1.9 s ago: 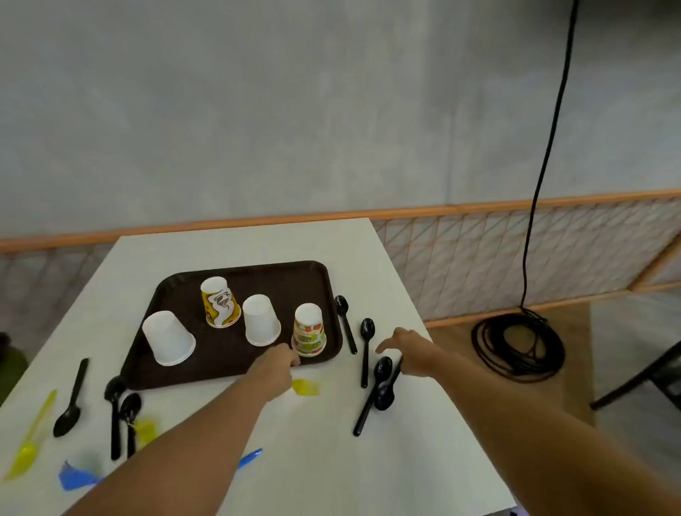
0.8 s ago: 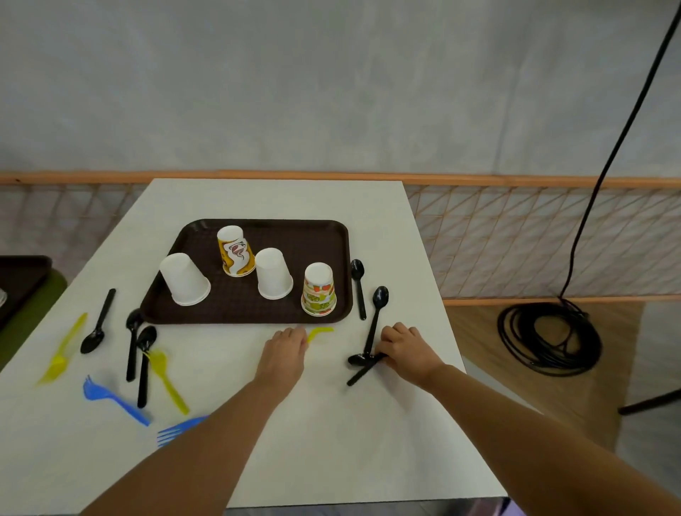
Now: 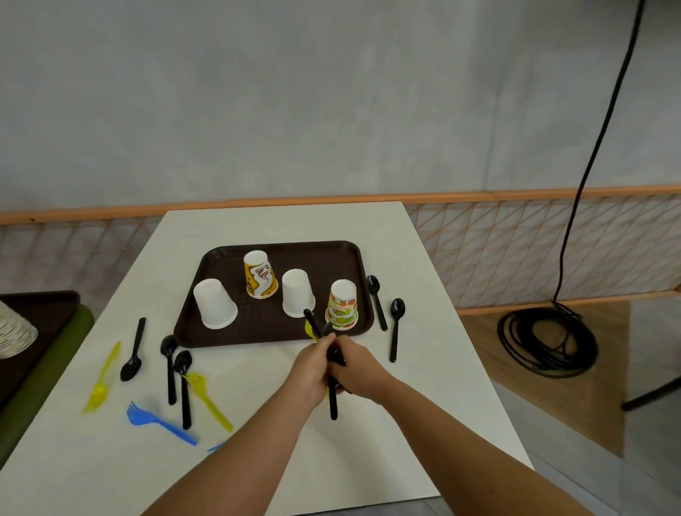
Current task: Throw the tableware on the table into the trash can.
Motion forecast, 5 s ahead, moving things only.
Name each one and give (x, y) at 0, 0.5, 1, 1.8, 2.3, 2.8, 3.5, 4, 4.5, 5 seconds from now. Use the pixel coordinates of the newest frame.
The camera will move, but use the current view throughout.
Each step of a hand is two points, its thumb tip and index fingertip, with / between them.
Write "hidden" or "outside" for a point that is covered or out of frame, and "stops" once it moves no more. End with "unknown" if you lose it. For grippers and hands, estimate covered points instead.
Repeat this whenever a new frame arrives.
yellow plastic fork: (313, 332) (291, 326) (287, 316) (302, 327) (431, 368) (634, 505) outside outside hidden hidden
pair of black plastic spoons: (331, 367) (326, 363) (320, 352) (337, 375) (452, 432) outside outside outside hidden hidden
black plastic spoon: (396, 327) (397, 326) (393, 286) (319, 333) (446, 379) outside hidden hidden hidden hidden
black plastic spoon: (377, 300) (377, 300) (377, 300) (408, 318) (507, 384) outside outside hidden hidden hidden
left hand: (333, 336)/(343, 343) (317, 324)/(320, 333) (310, 323)/(314, 324) (329, 337)/(333, 336) (450, 397)/(459, 397) outside outside outside outside outside
right hand: (329, 359)/(328, 348) (394, 331)/(400, 330) (403, 309)/(406, 301) (419, 338)/(418, 336) (516, 402)/(512, 413) outside outside outside outside outside

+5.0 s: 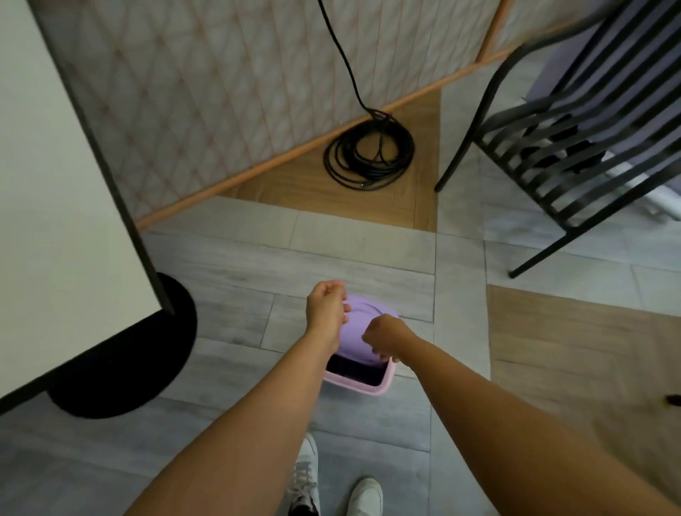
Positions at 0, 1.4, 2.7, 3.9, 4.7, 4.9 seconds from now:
left hand: (339, 293)/(346, 289) outside outside outside outside outside
right hand: (369, 334)/(370, 336) outside outside outside outside outside

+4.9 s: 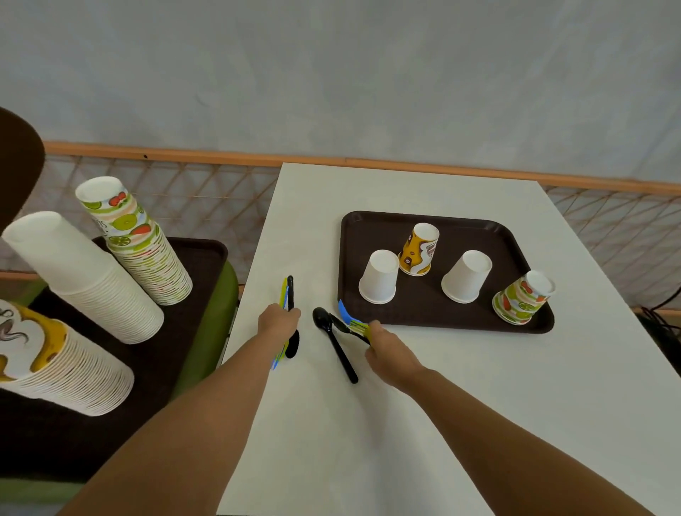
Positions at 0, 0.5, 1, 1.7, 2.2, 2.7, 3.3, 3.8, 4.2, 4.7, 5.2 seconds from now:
blue plastic fork: (349, 317) (329, 322) (376, 343) outside outside outside outside outside outside outside hidden
blue plastic fork: (282, 332) (268, 341) (312, 351) outside outside outside outside outside outside hidden hidden
yellow plastic fork: (360, 328) (338, 337) (384, 359) outside outside outside outside outside outside outside hidden
yellow plastic fork: (283, 298) (268, 300) (311, 308) (656, 445) outside outside outside outside outside hidden hidden
black plastic spoon: (292, 322) (277, 331) (322, 342) (671, 498) outside outside outside outside outside hidden hidden
black plastic spoon: (347, 329) (322, 330) (364, 347) outside outside outside outside outside hidden hidden hidden
black plastic spoon: (335, 344) (321, 334) (363, 349) outside outside outside outside hidden hidden hidden hidden
left hand: (293, 313)/(289, 321) (272, 314)/(277, 320) (317, 323)/(323, 328) (670, 472)/(675, 479) outside outside outside outside outside outside outside
right hand: (374, 346)/(369, 340) (347, 347)/(351, 341) (408, 371)/(399, 358) outside outside outside outside outside outside outside outside

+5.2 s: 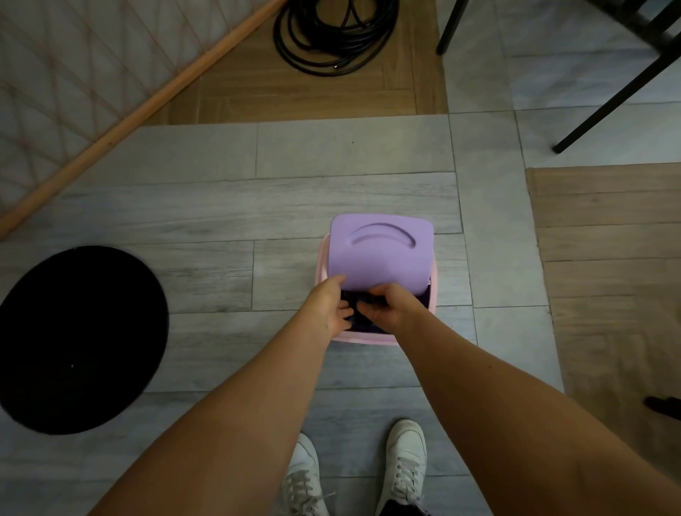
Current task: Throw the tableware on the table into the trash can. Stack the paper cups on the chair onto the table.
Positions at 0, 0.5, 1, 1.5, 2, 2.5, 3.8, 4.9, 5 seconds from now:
left hand: (348, 279)/(345, 293) (347, 251)/(354, 246) outside unknown
right hand: (369, 296)/(360, 289) (379, 277)/(373, 284) (308, 26)/(307, 47) unknown

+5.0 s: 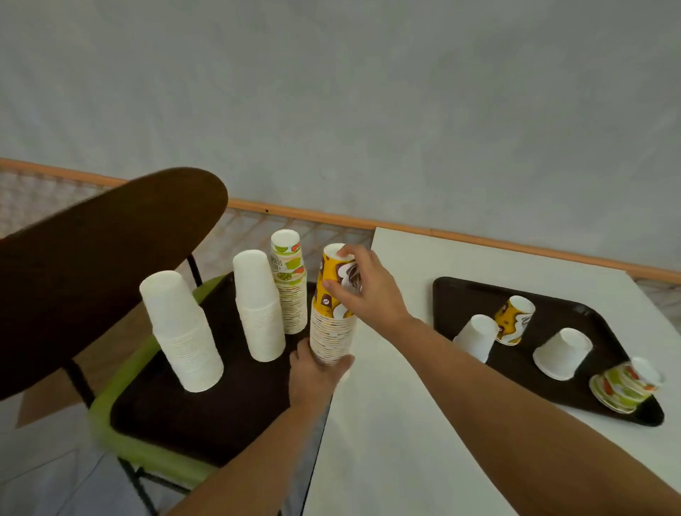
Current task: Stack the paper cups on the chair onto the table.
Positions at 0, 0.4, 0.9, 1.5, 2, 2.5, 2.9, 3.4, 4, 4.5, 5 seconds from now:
stack of yellow printed paper cups: (335, 304) (391, 287) (417, 261) (433, 248) stops
stack of white paper cups: (260, 305) (260, 305) (260, 305) (260, 305) (260, 305) (260, 305) (260, 305) (272, 309) (335, 287) (406, 291) (428, 279)
left hand: (354, 359)/(314, 338) (400, 337)/(369, 317) (418, 305)/(393, 293) (418, 297)/(406, 272) (391, 300)/(385, 280) (322, 342)/(318, 339) (285, 358)/(240, 348) (286, 349)/(250, 332) (352, 342)/(314, 319) (416, 336)/(386, 315) (432, 325)/(403, 304)
right hand: (326, 278)/(340, 251) (386, 268)/(396, 245) (416, 251)/(419, 228) (436, 235)/(434, 216) (409, 219)/(413, 196) (290, 251)/(286, 236) (256, 283)/(251, 260) (266, 293)/(284, 279) (331, 245)/(344, 239) (397, 263)/(412, 248) (423, 264)/(429, 247)

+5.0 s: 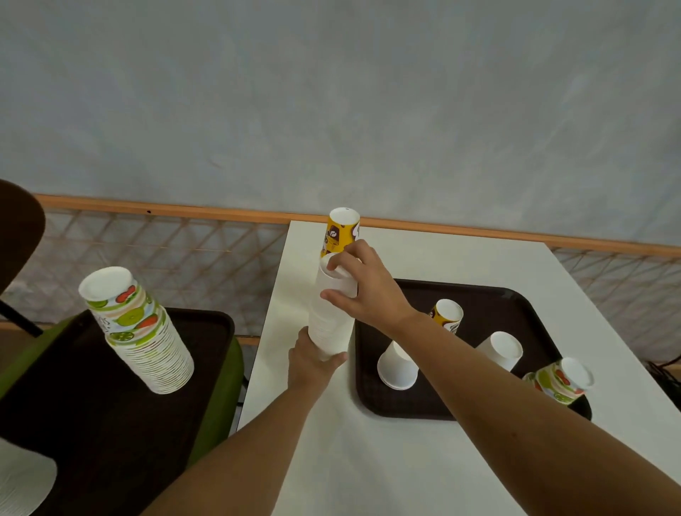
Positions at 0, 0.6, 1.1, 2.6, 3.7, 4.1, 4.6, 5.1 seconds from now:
stack of green fruit-print paper cups: (138, 331) (138, 331) (138, 331) (177, 319) (371, 426) (366, 433) stops
stack of white paper cups: (21, 479) (21, 479) (21, 479) (21, 479) (21, 479) (21, 479) (21, 479) outside
left hand: (349, 353)/(314, 328) (304, 356)/(284, 329) (193, 376)/(167, 371) (222, 372)/(188, 345) (379, 473)/(328, 404) (284, 463)/(275, 419) outside outside
right hand: (321, 291)/(329, 265) (268, 246)/(280, 242) (114, 315)/(114, 255) (147, 312)/(162, 261) (352, 420)/(349, 342) (288, 364)/(303, 318) outside outside

